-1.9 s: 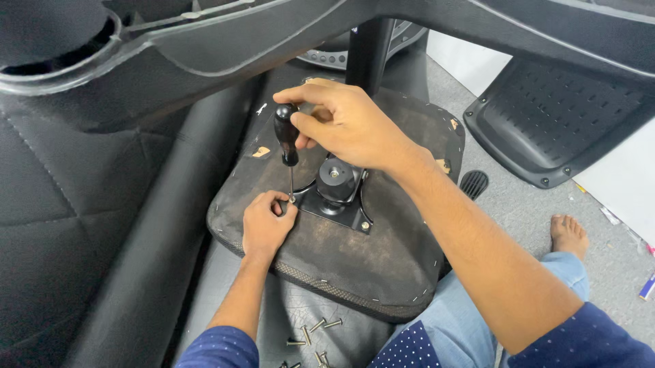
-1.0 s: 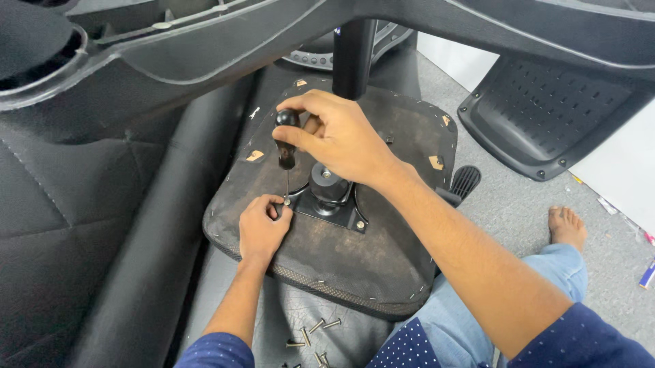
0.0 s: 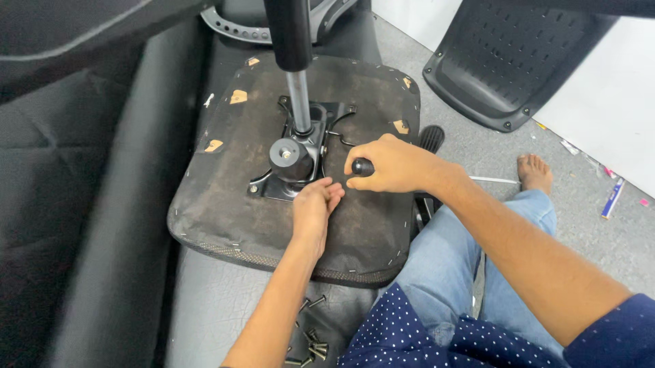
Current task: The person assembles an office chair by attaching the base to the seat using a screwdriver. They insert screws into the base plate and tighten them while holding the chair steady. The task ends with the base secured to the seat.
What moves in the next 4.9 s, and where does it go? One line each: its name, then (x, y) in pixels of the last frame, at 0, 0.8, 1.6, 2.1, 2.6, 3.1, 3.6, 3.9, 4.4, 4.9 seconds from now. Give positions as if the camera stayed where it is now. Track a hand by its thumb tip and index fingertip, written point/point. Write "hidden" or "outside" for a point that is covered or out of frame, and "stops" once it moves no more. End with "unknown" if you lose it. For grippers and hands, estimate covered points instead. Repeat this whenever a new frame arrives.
black-handled screwdriver: (381, 170) (536, 92) outside outside outside outside outside outside outside outside
black perforated loop armrest: (261, 20) (261, 20) (261, 20) (261, 20) (261, 20) (261, 20) (279, 28) (296, 1) outside outside
left hand: (325, 193)/(331, 180) (479, 103)/(490, 105) outside outside outside outside outside outside (339, 15)/(333, 24) (361, 32)/(350, 47)
right hand: (351, 186)/(351, 175) (511, 106)/(495, 102) outside outside outside outside outside outside outside outside

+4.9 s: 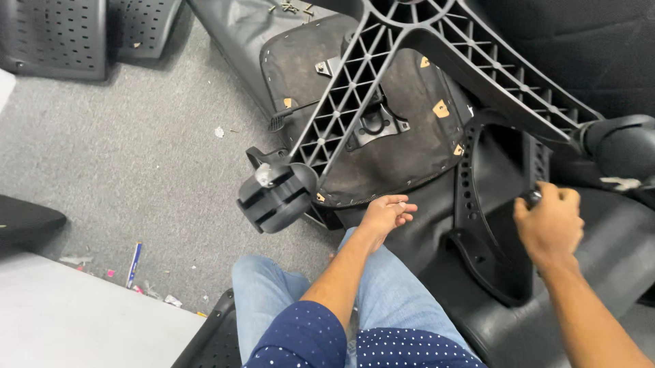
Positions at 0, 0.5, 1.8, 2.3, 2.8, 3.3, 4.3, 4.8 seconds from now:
black-handled screwdriver: (536, 204) (400, 208) (225, 197) (229, 200) (225, 191) (241, 204) (256, 194) (259, 195)
black perforated loop armrest: (501, 204) (166, 339) stops
small metal screw: hidden hidden (217, 207) (215, 211) (222, 208) (219, 210) (239, 203) (244, 201)
left hand: (403, 205)/(406, 198) (349, 219)/(351, 211) (214, 215)/(211, 209) (223, 214)/(216, 208) (224, 212)/(220, 207) (221, 213)/(218, 210) (244, 207)/(236, 198) (243, 206)/(239, 201)
right hand: (519, 201)/(542, 185) (374, 215)/(390, 203) (210, 208)/(210, 199) (216, 214)/(214, 208) (215, 206)/(213, 197) (227, 219)/(237, 205) (241, 201)/(244, 194) (248, 205)/(248, 196)

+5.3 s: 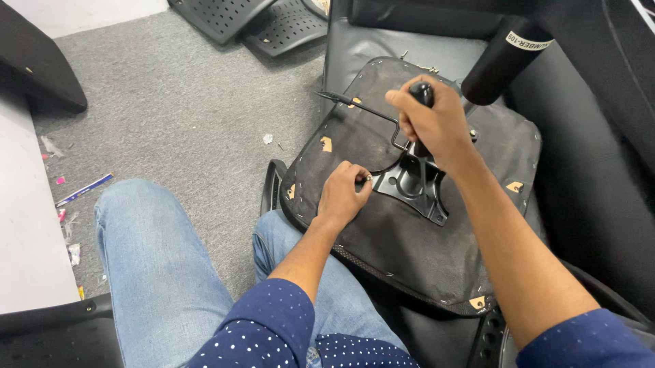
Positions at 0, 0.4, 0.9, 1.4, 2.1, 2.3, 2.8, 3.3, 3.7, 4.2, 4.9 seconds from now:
black-handled screwdriver: (420, 121) (412, 110) (399, 116) (399, 119) (407, 120) (405, 121) (398, 123) (400, 123) (394, 129) (398, 126) (401, 127)
right hand: (391, 98)/(399, 104) (426, 74)/(421, 53) (409, 87)/(403, 62) (411, 94)/(405, 68) (422, 95)/(414, 69) (419, 97)/(411, 71) (421, 89)/(400, 71) (419, 88)/(414, 65) (412, 94)/(408, 76) (419, 94)/(411, 71) (427, 97)/(426, 73)

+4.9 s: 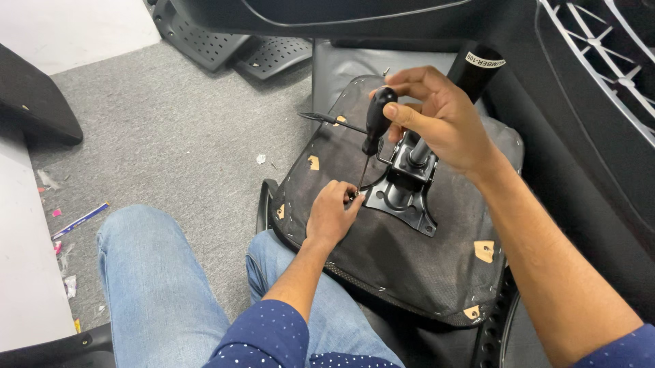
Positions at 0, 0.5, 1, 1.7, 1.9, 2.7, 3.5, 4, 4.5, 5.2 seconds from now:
black-handled screwdriver: (372, 140) (368, 145) stops
right hand: (393, 110)/(390, 86) (384, 115)/(376, 93) (386, 114)/(375, 93) (375, 112)/(367, 99) (377, 110)/(364, 92) (378, 109)/(368, 93) (380, 112)/(362, 97) (365, 119)/(365, 97) (371, 114)/(359, 88) (378, 115)/(368, 96)

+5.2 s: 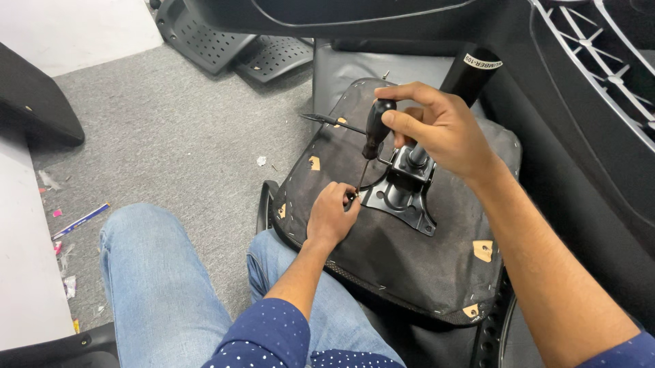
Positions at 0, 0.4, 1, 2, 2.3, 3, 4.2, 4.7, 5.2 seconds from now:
black-handled screwdriver: (372, 148) (372, 150) (412, 170) (512, 193) hidden hidden (454, 187) (452, 199) (458, 202)
black five-star chair base with casters: (507, 18) (507, 18) (507, 18) (507, 18) (513, 45) (554, 8) (560, 5) stops
small metal screw: (357, 194) (357, 195) (352, 196) (380, 183) stops
small metal screw: hidden hidden hidden hidden hidden hidden (429, 205) (432, 211) (439, 214)
left hand: (358, 199)/(354, 194) (357, 201)/(354, 194) (349, 199)/(347, 195) (438, 219)/(446, 195) (444, 216)/(462, 214) (448, 208)/(464, 205) (434, 211)/(427, 200) (433, 220)/(432, 192) (438, 225)/(431, 202)
right hand: (387, 120)/(378, 102) (383, 130)/(375, 105) (395, 144)/(400, 142) (475, 201)/(472, 192) (500, 194)/(496, 192) (525, 192)/(512, 191) (442, 201)/(442, 200) (440, 214)/(438, 209) (448, 214)/(445, 209)

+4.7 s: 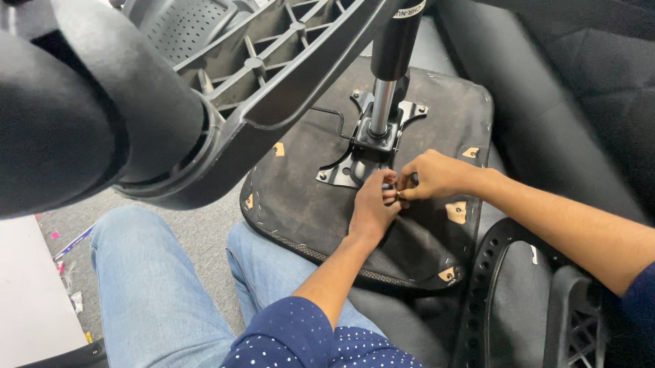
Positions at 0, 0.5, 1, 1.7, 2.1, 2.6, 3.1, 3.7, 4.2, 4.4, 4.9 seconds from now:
black-handled screwdriver: (414, 178) (421, 181) (420, 184) (433, 133) (423, 130) (424, 135) (426, 136) (418, 142) (423, 138) (420, 138) (417, 141)
left hand: (400, 202)/(395, 173) (405, 207)/(394, 185) (406, 207)/(397, 194) (403, 200)/(400, 193) (403, 200)/(398, 195) (404, 202)/(398, 194) (404, 202)/(398, 195) (402, 200)/(398, 194) (397, 198)/(395, 192) stops
right hand: (403, 196)/(404, 190) (411, 196)/(409, 190) (404, 200)/(404, 193) (423, 72)/(436, 96) (415, 93)/(422, 92) (420, 102)/(424, 95) (423, 104)/(426, 97) (428, 117)/(413, 92) (435, 112)/(426, 85) (433, 113)/(428, 78) (440, 116)/(422, 84)

